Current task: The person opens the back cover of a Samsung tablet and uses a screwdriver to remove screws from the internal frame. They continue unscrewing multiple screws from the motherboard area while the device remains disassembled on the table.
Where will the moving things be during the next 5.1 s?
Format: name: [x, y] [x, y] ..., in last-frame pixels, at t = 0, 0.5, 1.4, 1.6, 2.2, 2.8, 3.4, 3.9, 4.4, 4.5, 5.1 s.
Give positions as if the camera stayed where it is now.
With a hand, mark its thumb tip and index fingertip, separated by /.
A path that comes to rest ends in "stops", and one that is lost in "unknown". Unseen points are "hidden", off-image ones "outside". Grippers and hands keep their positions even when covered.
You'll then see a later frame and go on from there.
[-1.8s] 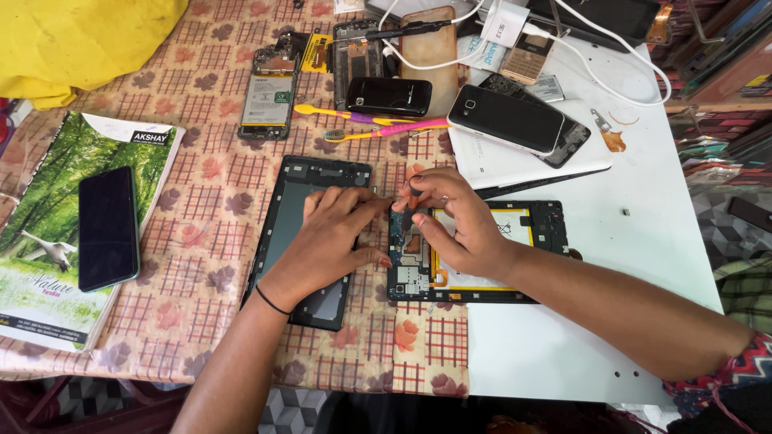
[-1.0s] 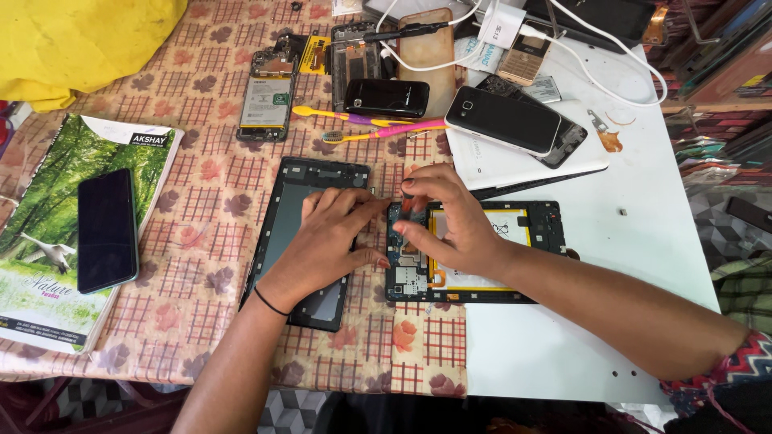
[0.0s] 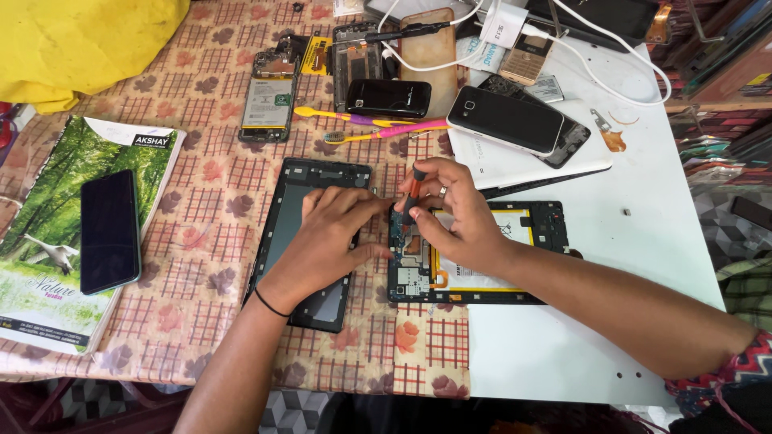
orange and black screwdriver: [414, 193] [444, 169] [435, 173] [434, 174] [436, 173] [442, 168] stops
left hand: [386, 256]/[386, 207] [394, 247]/[397, 239] [379, 240]/[394, 237] [379, 241]/[394, 236] [332, 213]/[339, 210] [387, 235]/[389, 222] [396, 244]/[402, 230] [385, 234]/[384, 201] [399, 249]/[415, 216] [394, 248]/[413, 219] [396, 236]/[373, 178]
right hand: [417, 215]/[417, 170] [441, 187]/[462, 141] [433, 194]/[449, 145] [431, 194]/[447, 145] [432, 193]/[447, 146] [437, 186]/[458, 136] stops

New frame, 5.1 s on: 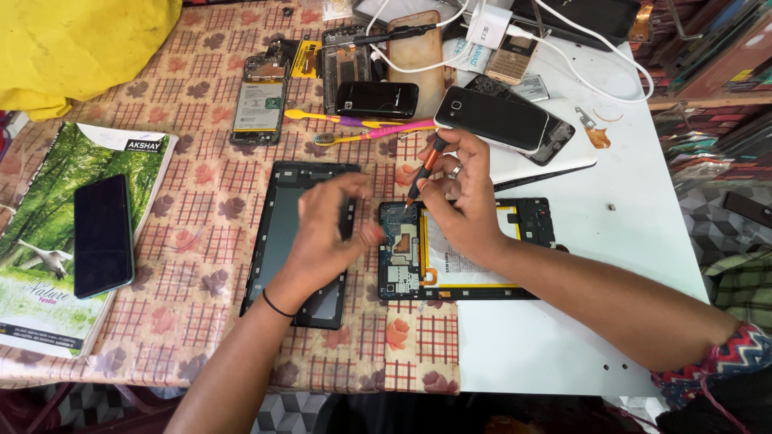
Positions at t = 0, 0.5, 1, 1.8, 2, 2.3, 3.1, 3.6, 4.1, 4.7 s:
orange and black screwdriver: [426, 168] [428, 143] [432, 193] [419, 208] stops
left hand: [385, 235]/[361, 179] [404, 307]/[394, 187] [400, 306]/[393, 189] [400, 305]/[395, 197] stops
right hand: [422, 185]/[441, 135] [419, 161]/[439, 101] [428, 213]/[444, 162] [418, 227]/[418, 189] [404, 236]/[414, 190] [415, 227]/[409, 191] [418, 222]/[422, 182] [410, 226]/[420, 183] [422, 219]/[418, 189] [418, 224]/[416, 191]

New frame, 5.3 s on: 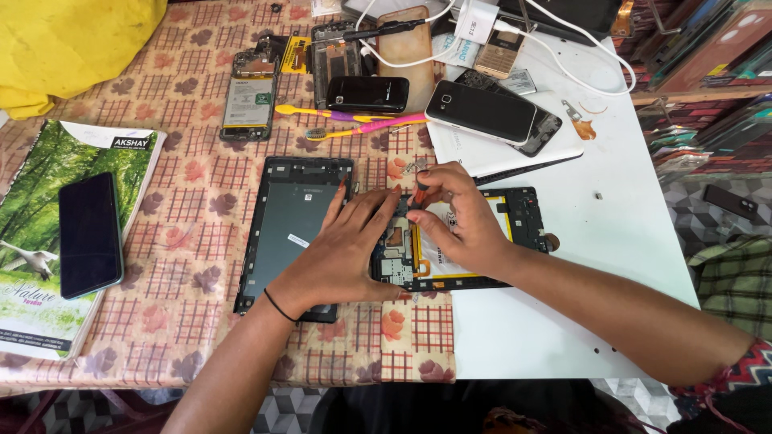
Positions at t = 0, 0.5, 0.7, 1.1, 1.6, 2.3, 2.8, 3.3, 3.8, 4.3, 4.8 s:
orange and black screwdriver: [419, 198] [421, 196] [423, 196] [423, 194] [426, 195] [426, 197] [428, 194] [443, 184] stops
left hand: [401, 301]/[394, 192] [400, 302]/[394, 193] [401, 302]/[394, 193] [400, 302]/[388, 196] [401, 302]/[390, 197] [400, 303]/[391, 197] [388, 236]/[393, 211] [391, 241]/[397, 230] [389, 246]/[401, 234] [391, 249]/[405, 232] [370, 228]/[382, 211]
right hand: [414, 214]/[419, 175] [424, 212]/[428, 175] [425, 213]/[429, 175] [424, 214]/[428, 172] [428, 212]/[436, 170] [430, 216]/[439, 173] [433, 215]/[442, 170] [446, 202]/[469, 158] stops

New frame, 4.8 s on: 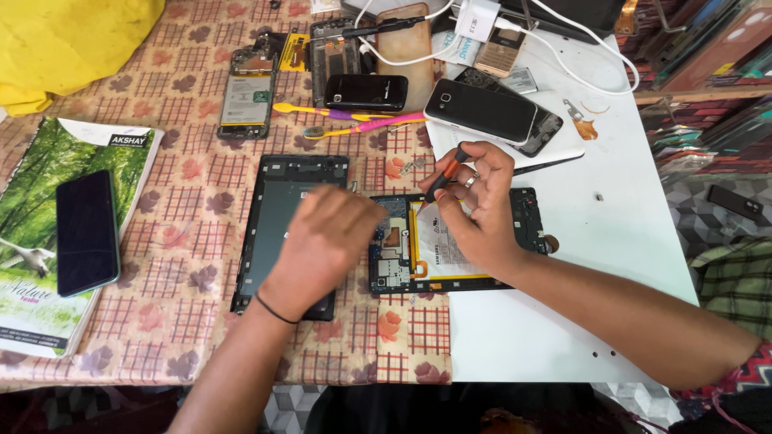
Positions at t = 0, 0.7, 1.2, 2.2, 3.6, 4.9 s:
orange and black screwdriver: [444, 178] [445, 176] [446, 181] [418, 227] [413, 224] [420, 231]
left hand: [367, 226]/[379, 209] [293, 211]/[306, 209] [383, 279]/[383, 195] [393, 300]/[397, 200] [393, 298]/[392, 198] [394, 299]/[388, 196]
right hand: [443, 197]/[465, 150] [444, 195]/[466, 149] [444, 199]/[471, 159] [413, 251]/[419, 205] [416, 246]/[411, 209] [422, 249]/[426, 215]

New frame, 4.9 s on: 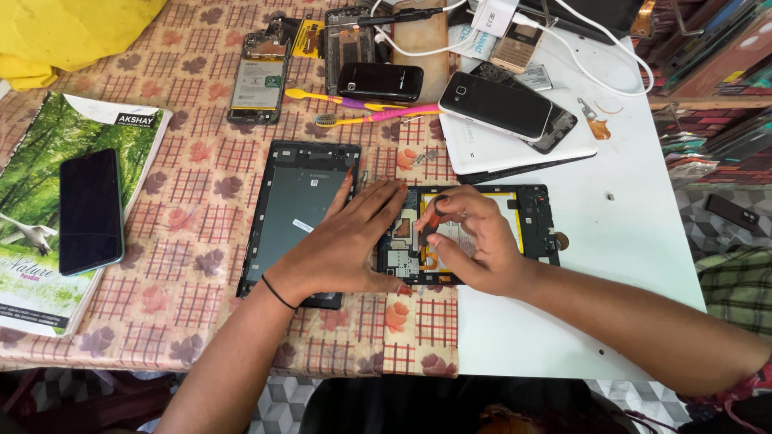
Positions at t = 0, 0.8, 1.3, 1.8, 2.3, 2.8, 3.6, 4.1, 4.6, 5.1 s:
orange and black screwdriver: [432, 223] [434, 222] [438, 218] [437, 219] [436, 221] [437, 221] [457, 201] [461, 190] stops
left hand: [401, 291]/[399, 187] [402, 292]/[399, 187] [402, 293]/[399, 187] [401, 292]/[399, 187] [401, 290]/[399, 188] [401, 291]/[401, 189] [405, 257]/[408, 252] [402, 265]/[410, 257] stops
right hand: [433, 241]/[441, 207] [440, 236]/[449, 207] [436, 232]/[452, 199] [437, 235]/[454, 203] [444, 236]/[454, 201] [433, 237]/[450, 207] [465, 211]/[491, 172] [469, 201]/[496, 155] [464, 203]/[490, 156] [464, 201]/[490, 155]

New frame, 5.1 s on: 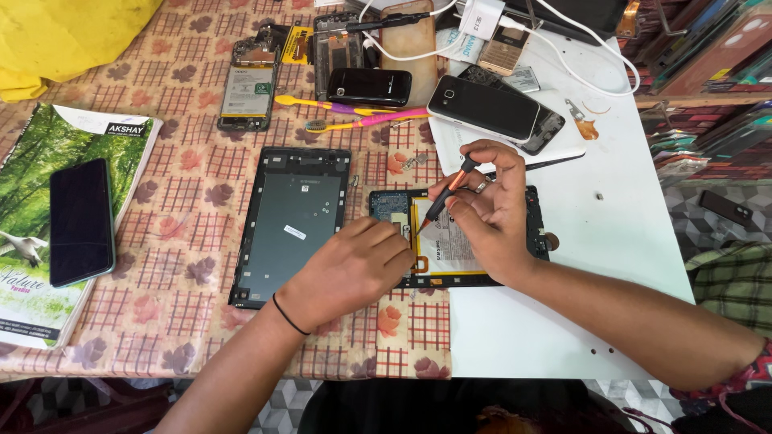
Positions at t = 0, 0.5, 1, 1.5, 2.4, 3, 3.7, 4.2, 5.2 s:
orange and black screwdriver: [448, 192] [447, 191] [427, 209] [426, 215] [423, 222] [420, 225] [431, 214] [452, 187] [449, 188]
right hand: [452, 203]/[476, 157] [451, 204]/[473, 159] [435, 219]/[447, 179] [433, 228]/[447, 190] [428, 237]/[440, 202] [420, 245]/[433, 208] [441, 224]/[457, 190] [459, 192]/[485, 157] [454, 193]/[478, 156]

